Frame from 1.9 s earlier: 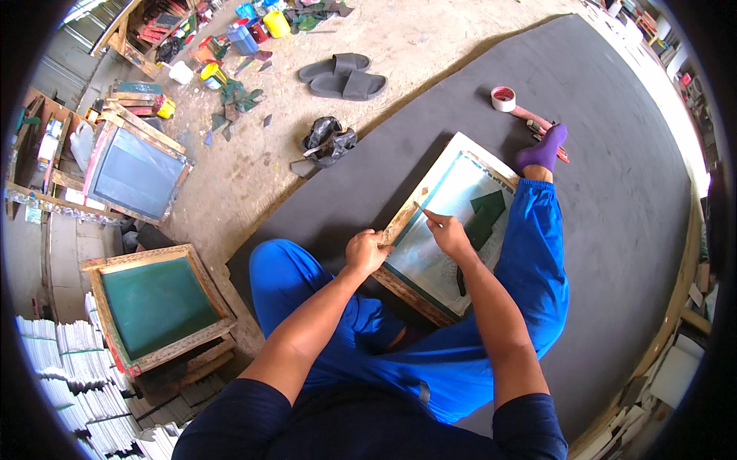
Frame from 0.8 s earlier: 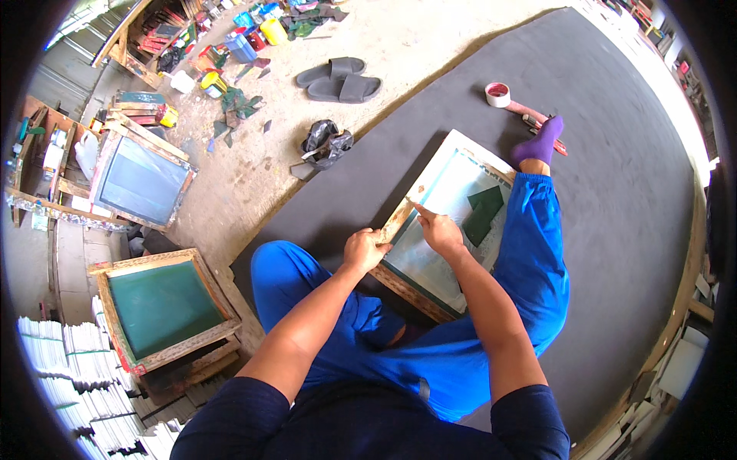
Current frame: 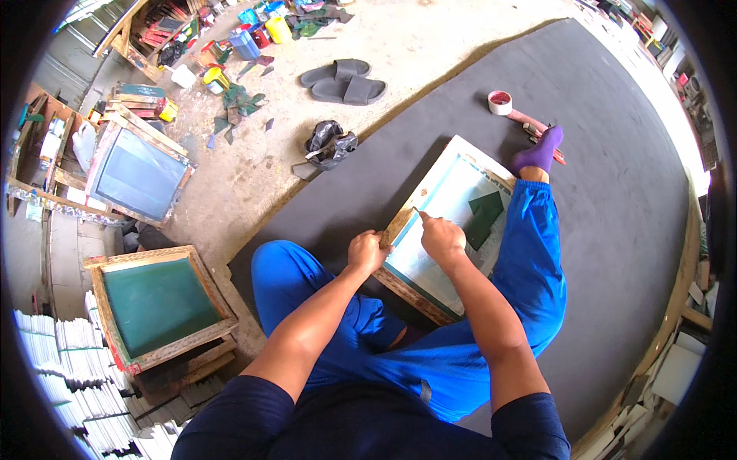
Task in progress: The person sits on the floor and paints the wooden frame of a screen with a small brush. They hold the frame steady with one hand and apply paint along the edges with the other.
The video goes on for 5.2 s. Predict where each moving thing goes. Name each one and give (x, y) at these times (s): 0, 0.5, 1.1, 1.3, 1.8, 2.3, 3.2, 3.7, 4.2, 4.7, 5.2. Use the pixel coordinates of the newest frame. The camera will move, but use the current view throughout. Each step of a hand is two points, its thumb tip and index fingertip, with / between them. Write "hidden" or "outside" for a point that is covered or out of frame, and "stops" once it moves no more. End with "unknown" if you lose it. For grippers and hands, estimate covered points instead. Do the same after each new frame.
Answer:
left hand: (392, 248)/(384, 237) (393, 249)/(384, 237) (392, 249)/(383, 236) (393, 248)/(383, 235) (392, 249)/(383, 236) (393, 249)/(383, 236) (395, 251)/(384, 238) (394, 249)/(383, 235) (395, 250)/(383, 235) (407, 233)/(397, 224) (407, 234)/(400, 223)

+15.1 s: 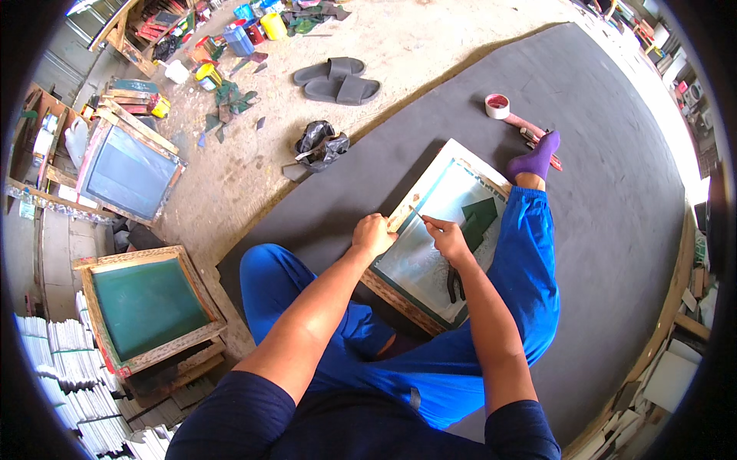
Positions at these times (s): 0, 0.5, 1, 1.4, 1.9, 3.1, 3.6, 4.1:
small thin brush: (421, 217) (418, 218) (415, 219) (414, 217) (421, 220) (420, 219) (426, 214) (423, 201)
right hand: (427, 223)/(424, 217) (427, 231)/(424, 220) (423, 234)/(420, 221) (424, 232)/(423, 221) (425, 231)/(423, 223) (426, 227)/(424, 218) (433, 221)/(433, 211) (431, 213)/(428, 203)

